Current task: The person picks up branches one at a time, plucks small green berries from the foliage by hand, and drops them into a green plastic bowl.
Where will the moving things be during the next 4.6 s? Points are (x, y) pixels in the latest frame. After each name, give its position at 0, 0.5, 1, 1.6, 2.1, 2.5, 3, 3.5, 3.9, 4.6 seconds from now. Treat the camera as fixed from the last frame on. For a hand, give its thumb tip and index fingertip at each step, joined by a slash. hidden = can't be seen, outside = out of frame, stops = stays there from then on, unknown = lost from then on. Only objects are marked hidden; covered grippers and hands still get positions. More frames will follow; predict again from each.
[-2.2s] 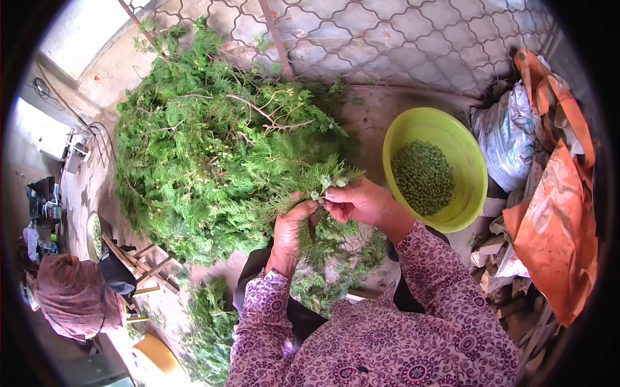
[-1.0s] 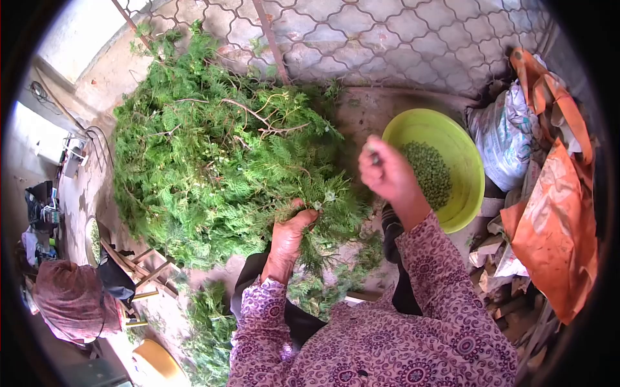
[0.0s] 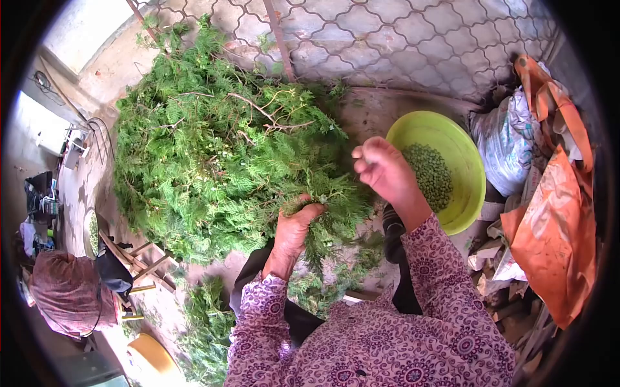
green cypress branch with curved stem: (322, 208) (323, 211) (316, 200) (286, 205) (328, 235) (351, 224) (314, 202) (336, 198) (345, 203) (337, 207)
left hand: (320, 208)/(317, 201) (328, 205)/(326, 206) (303, 192)/(303, 187) (258, 177)/(260, 175) (321, 225)/(324, 204) (333, 238)/(353, 225) (314, 196)/(314, 187) (337, 209)/(337, 202) (346, 219)/(348, 209) (332, 210)/(317, 198)
right hand: (364, 151)/(365, 155) (334, 201)/(331, 191) (380, 152)/(377, 148) (333, 231)/(333, 221) (332, 208)/(331, 212) (341, 192)/(340, 199) (347, 174)/(343, 187) (364, 168)/(362, 160) (353, 186)/(352, 176) (377, 152)/(375, 155)

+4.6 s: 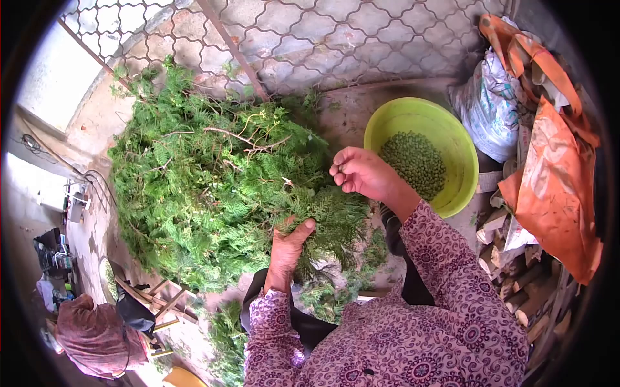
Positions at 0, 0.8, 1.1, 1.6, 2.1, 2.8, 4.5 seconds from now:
green cypress branch with curved stem: (318, 218) (307, 219) (285, 220) (308, 238) (352, 263) (401, 277) hidden
left hand: (312, 222)/(299, 212) (292, 221)/(289, 214) (249, 218)/(264, 210) (301, 253)/(299, 238) (298, 272)/(294, 263) (409, 270)/(378, 234) outside
right hand: (342, 158)/(341, 161) (367, 138)/(363, 129) (367, 152)/(369, 134) (288, 231)/(285, 230) (323, 242)/(313, 230) (374, 243)/(368, 239) (394, 190)/(404, 199)

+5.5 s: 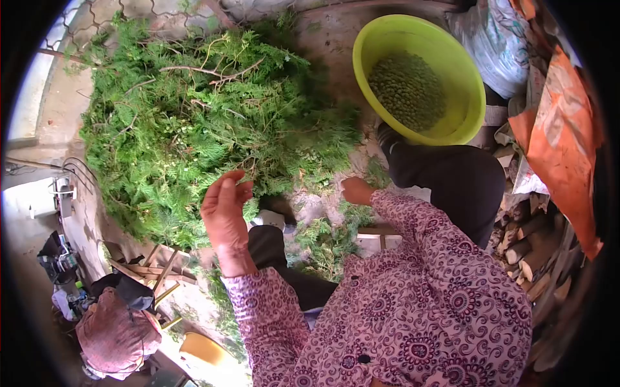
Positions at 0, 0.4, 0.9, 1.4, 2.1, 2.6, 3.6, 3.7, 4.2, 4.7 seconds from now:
small cypress sprig with berries: hidden hidden hidden (328, 193) (305, 190) (293, 197) hidden hidden hidden hidden
left hand: (227, 180)/(233, 170) (195, 192)/(206, 180) (194, 194)/(205, 181) (200, 185)/(211, 175) (299, 187)/(295, 179) (284, 199)/(284, 191) (296, 233)/(296, 216) (298, 242)/(297, 217) (220, 201)/(218, 185) (195, 200)/(197, 188)
right hand: (343, 193)/(344, 190) (323, 189)/(319, 186) (338, 192)/(332, 184) (330, 200)/(332, 196) (310, 204)/(316, 192) (301, 212)/(307, 199) (335, 166)/(336, 170) (336, 166)/(338, 168) (323, 172)/(323, 168) (321, 177)/(320, 177)

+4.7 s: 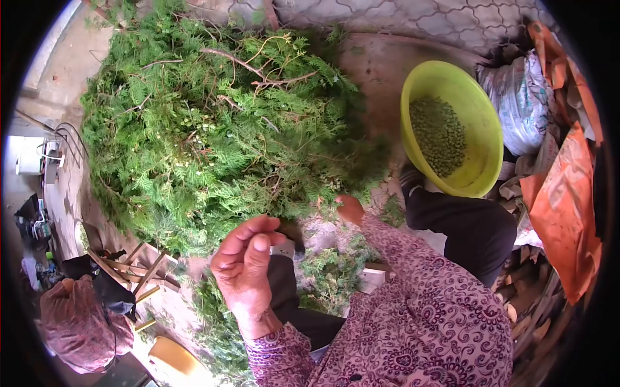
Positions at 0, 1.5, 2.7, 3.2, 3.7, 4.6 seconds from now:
large forked cypress branch: (310, 179) (326, 214) outside (406, 362) (380, 267) (442, 254)
left hand: (266, 237)/(262, 219) (248, 224)/(256, 210) (347, 236)/(317, 224) (380, 247)/(372, 230) (302, 189)/(314, 193) (343, 195)/(336, 171)
right hand: (340, 206)/(339, 206) (350, 196)/(353, 196) (409, 255)/(397, 249) (360, 192)/(351, 201) (395, 151)/(383, 149) (374, 202)/(373, 197)

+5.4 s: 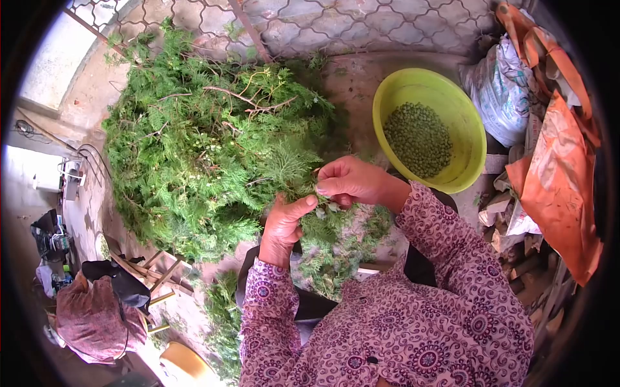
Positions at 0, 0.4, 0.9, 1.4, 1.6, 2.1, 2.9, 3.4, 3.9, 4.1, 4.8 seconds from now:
large forked cypress branch: (305, 192) (304, 187) (304, 188) (303, 187) (303, 186) (298, 189) (274, 206) (274, 195) (298, 177) (292, 175) (298, 184)
left hand: (311, 198)/(311, 185) (306, 190)/(302, 178) (305, 186)/(305, 178) (306, 181)/(305, 177) (308, 183)/(307, 177) (300, 200)/(279, 189) (282, 262)/(280, 237) (159, 227)/(187, 208) (220, 200)/(243, 149) (297, 189)/(288, 174) (286, 169)/(292, 172)
right hand: (319, 189)/(326, 194) (335, 159)/(334, 166) (321, 194)/(327, 187) (328, 180)/(329, 181) (317, 200)/(325, 187) (374, 125)/(371, 113) (305, 196)/(298, 183) (315, 172)/(317, 175) (328, 140)/(339, 153) (333, 132)/(342, 146) (330, 141)/(324, 144)

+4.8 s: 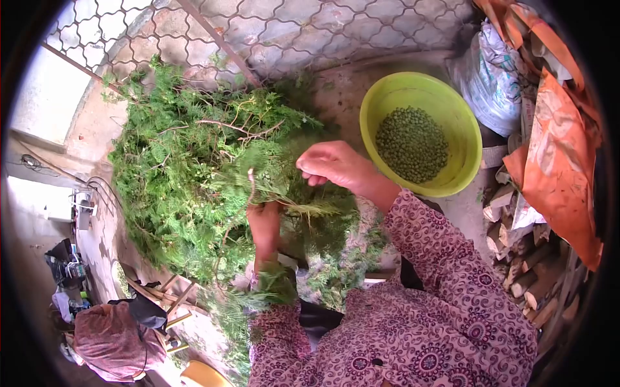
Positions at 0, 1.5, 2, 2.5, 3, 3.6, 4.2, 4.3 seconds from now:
large forked cypress branch: (286, 208) (249, 217) (269, 209) (284, 202) (279, 188) (279, 202) (276, 199) (275, 199)
left hand: (273, 195)/(279, 197) (182, 221)/(190, 216) (200, 213)/(207, 209) (243, 192)/(246, 188) (277, 191)/(297, 191) (271, 196)/(269, 191) (289, 203)/(283, 196) (289, 203)/(283, 195)
right hand: (302, 169)/(300, 170) (323, 241)/(325, 230) (319, 135)/(316, 142) (299, 179)/(298, 172) (302, 214)/(301, 203) (298, 204)/(298, 195) (294, 208)/(294, 199) (293, 207)/(293, 200)

